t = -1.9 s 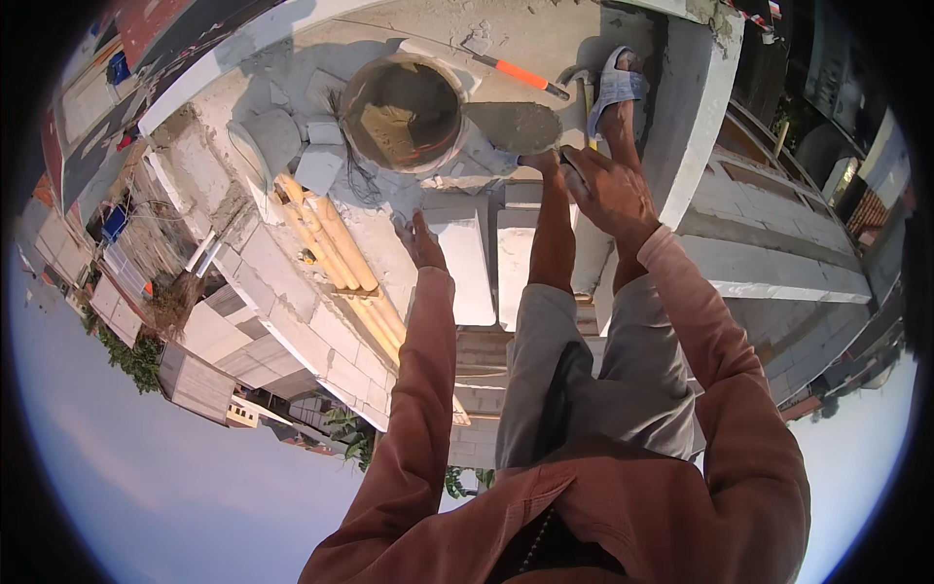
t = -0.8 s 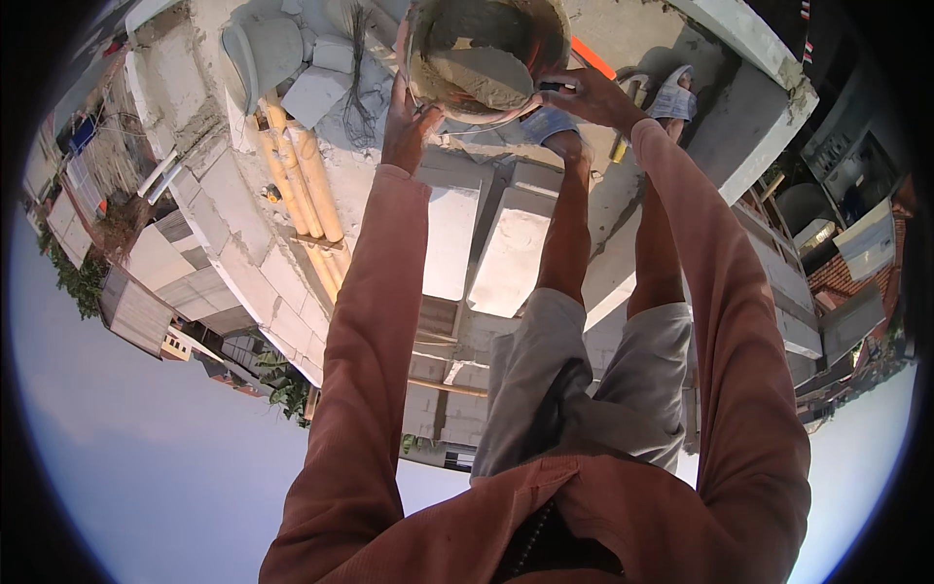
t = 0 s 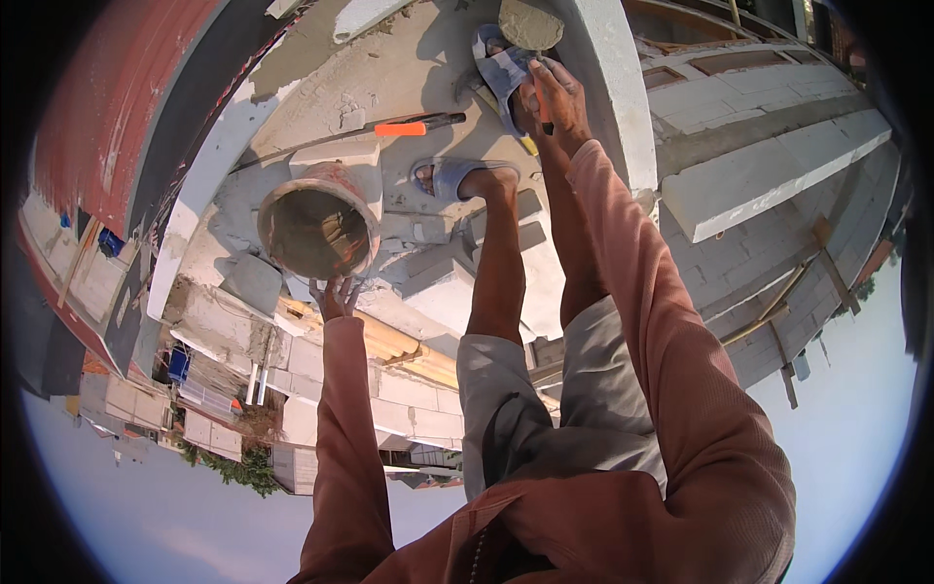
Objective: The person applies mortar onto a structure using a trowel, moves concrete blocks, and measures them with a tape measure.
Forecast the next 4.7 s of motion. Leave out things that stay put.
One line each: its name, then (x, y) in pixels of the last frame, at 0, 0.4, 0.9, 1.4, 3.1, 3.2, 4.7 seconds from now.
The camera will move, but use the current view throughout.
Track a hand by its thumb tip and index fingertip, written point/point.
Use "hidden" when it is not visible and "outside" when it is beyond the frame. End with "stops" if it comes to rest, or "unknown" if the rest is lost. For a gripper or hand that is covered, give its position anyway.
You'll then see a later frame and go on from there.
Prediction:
trowel with orange handle: (534, 35) (518, 30) (495, 24) (487, 16) (487, 59) (491, 52) (575, 180)
left hand: (334, 274)/(312, 275) (347, 291)/(322, 288) (354, 290)/(342, 287) (348, 290)/(327, 290) (362, 294)/(340, 286) (361, 297)/(340, 290) (420, 343)/(396, 325)
right hand: (534, 63)/(526, 67) (473, 8)/(485, 6) (488, 53)/(490, 50) (484, 18)/(471, 26) (512, 15)/(492, 27) (511, 11)/(491, 23) (576, 213)/(578, 210)

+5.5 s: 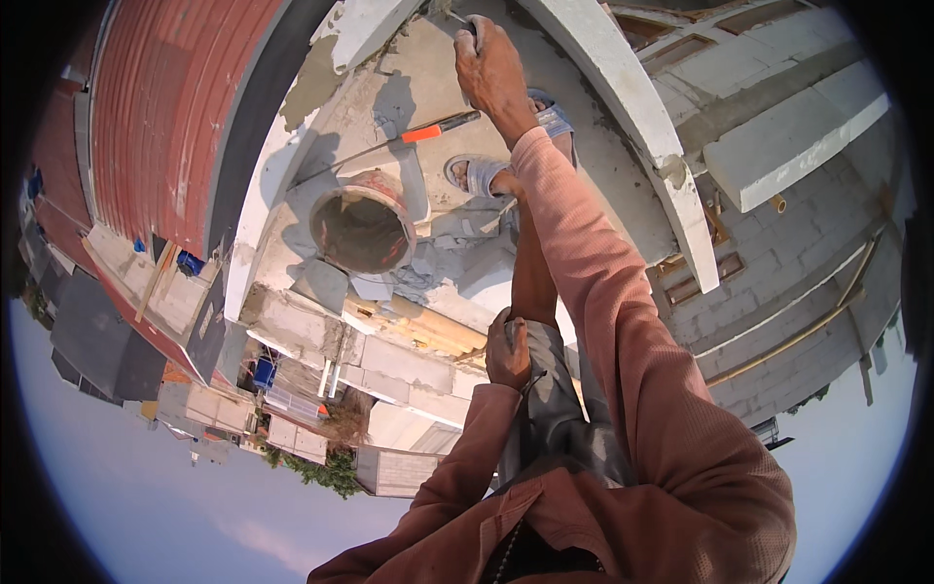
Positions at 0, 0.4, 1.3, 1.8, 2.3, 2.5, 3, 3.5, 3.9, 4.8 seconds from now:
trowel with orange handle: (447, 12) (408, 15) (460, 16) (463, 94) (470, 70) (472, 61) (477, 43) (543, 97) (624, 176) (654, 213)
left hand: (519, 323)/(507, 311) (518, 324)/(507, 309) (521, 318)/(511, 306) (534, 320)/(522, 308) (534, 327)/(524, 313) (530, 328)/(518, 312) (506, 330)/(500, 314) (474, 328)/(471, 315) (463, 334)/(467, 314) (475, 334)/(474, 316)
right hand: (457, 38)/(467, 26) (414, 38)/(432, 32) (472, 31)/(469, 33) (480, 130)/(487, 128) (433, 76)/(452, 72) (485, 47)/(502, 46) (470, 41)/(471, 51) (536, 90)/(529, 104) (614, 188)/(607, 199) (644, 249)/(655, 244)

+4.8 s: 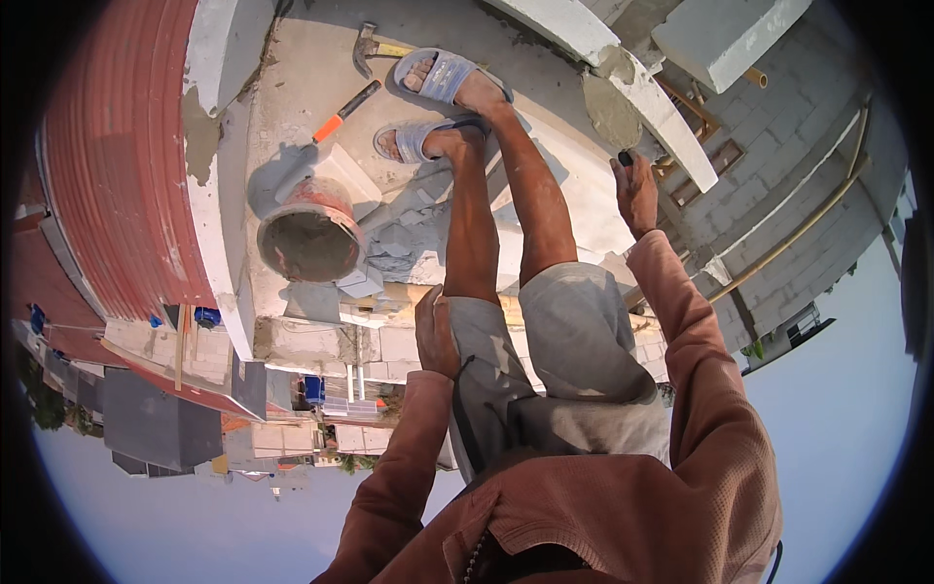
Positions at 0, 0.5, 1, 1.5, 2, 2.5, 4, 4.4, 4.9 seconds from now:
trowel with orange handle: (614, 120) (616, 121) (617, 114) (619, 129) (639, 110) (609, 85) (643, 153) (626, 169) (275, 296)
left hand: (447, 312)/(443, 292) (462, 306)/(455, 288) (476, 310)/(468, 290) (474, 311)/(469, 295) (484, 306)/(472, 287) (493, 304)/(480, 286) (479, 298)/(463, 279) (468, 353)/(464, 340) (498, 338)/(483, 313)
right hand: (615, 164)/(627, 154) (619, 167)/(629, 158) (620, 143)/(624, 152) (620, 157)/(624, 172) (640, 144)/(644, 156) (619, 114)/(623, 126) (655, 249)/(677, 235) (649, 331)/(668, 272) (355, 371)/(421, 329)

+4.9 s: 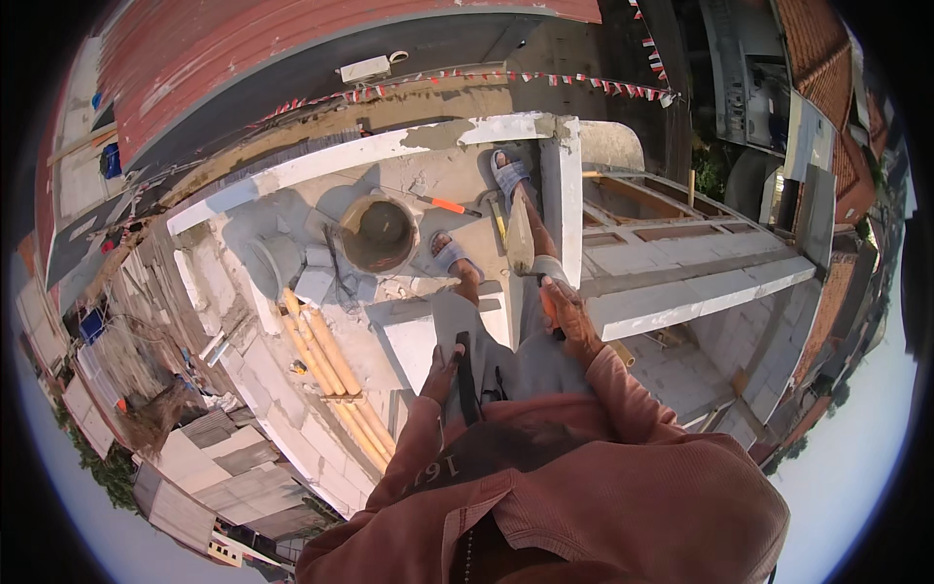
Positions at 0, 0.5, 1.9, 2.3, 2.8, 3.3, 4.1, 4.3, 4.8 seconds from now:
trowel with orange handle: (521, 248) (475, 258) (488, 262) (487, 271) (467, 220) (410, 214) (396, 221) (392, 220) (377, 254)
left hand: (455, 366)/(458, 347) (501, 365)/(457, 346) (511, 348)/(462, 346) (505, 341)/(471, 349) (504, 417)/(520, 412) (517, 431)/(517, 417) (553, 441)/(548, 432) (572, 440)/(568, 431) (553, 442)/(559, 430)
right hand: (552, 281)/(545, 293) (519, 272)/(515, 274) (528, 267)/(522, 272) (514, 284)/(514, 292) (493, 230)/(506, 227) (448, 185)/(457, 180) (408, 211)/(412, 208) (402, 214)/(409, 208) (426, 193)/(423, 188)

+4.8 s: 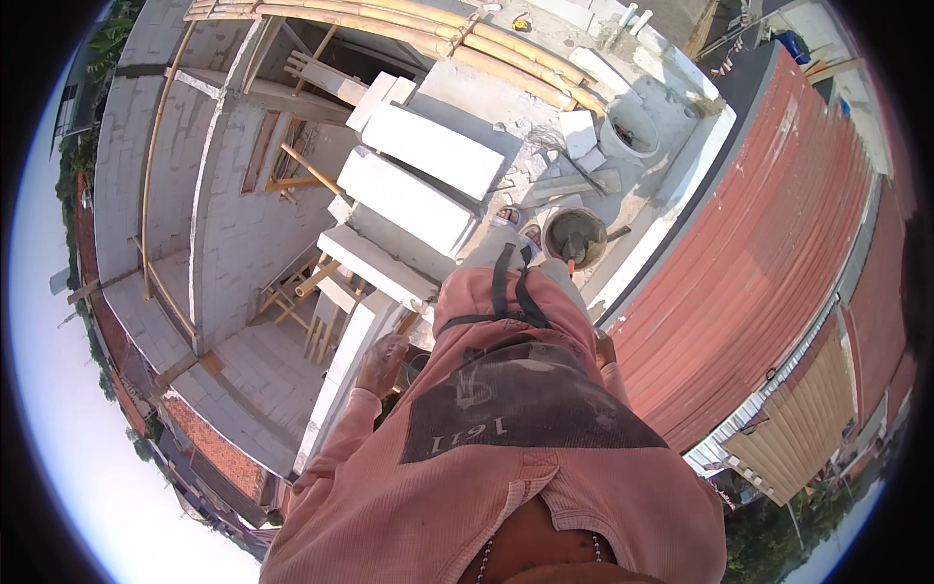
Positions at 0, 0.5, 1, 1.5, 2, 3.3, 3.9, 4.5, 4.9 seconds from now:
left hand: (405, 344)/(400, 338) (463, 417)/(466, 421) (450, 432)/(457, 434) (459, 440)/(467, 439) (478, 393)/(487, 393) (477, 347)/(476, 342) (456, 343)/(479, 335) (434, 344)/(443, 344) (450, 337)/(433, 329)
right hand: (586, 329)/(586, 321) (620, 306)/(620, 304) (589, 278)/(586, 275) (602, 291)/(599, 291) (622, 248)/(622, 250) (639, 217)/(639, 222) (612, 217)/(609, 223) (533, 297)/(552, 280) (519, 305)/(539, 289)

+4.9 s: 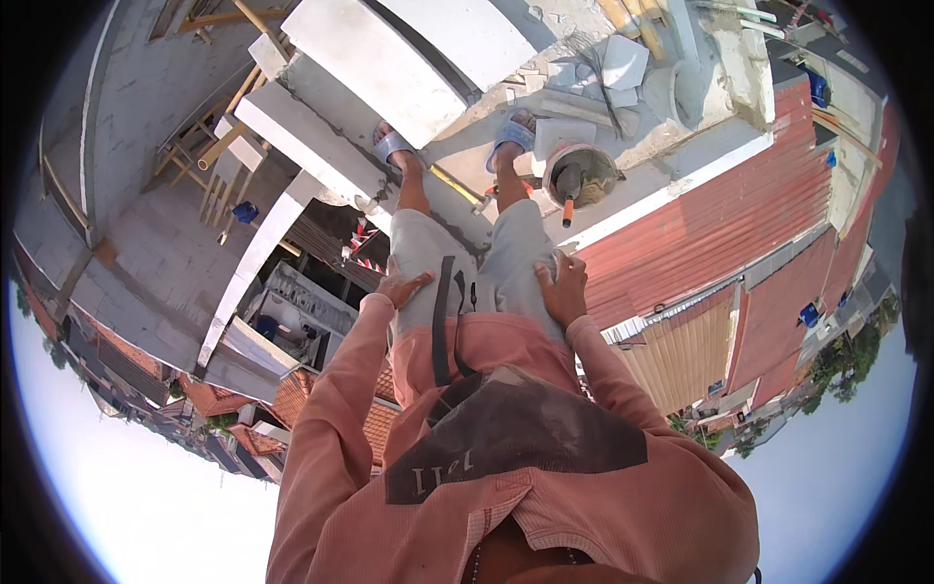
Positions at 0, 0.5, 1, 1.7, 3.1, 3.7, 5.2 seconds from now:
white concrete block: (374, 66) (374, 66) (374, 66) (374, 66) (374, 66) (374, 66) (395, 74)
left hand: (431, 274)/(402, 250) (441, 238)/(391, 233) (444, 238)/(394, 235) (455, 235)/(423, 230) (447, 242)/(416, 241) (450, 241)/(400, 239) outside
right hand: (535, 267)/(558, 248) (507, 246)/(545, 207) (516, 232)/(546, 196) (534, 214)/(559, 174) (525, 218)/(553, 176) (513, 235)/(544, 200) (470, 112)/(467, 125)

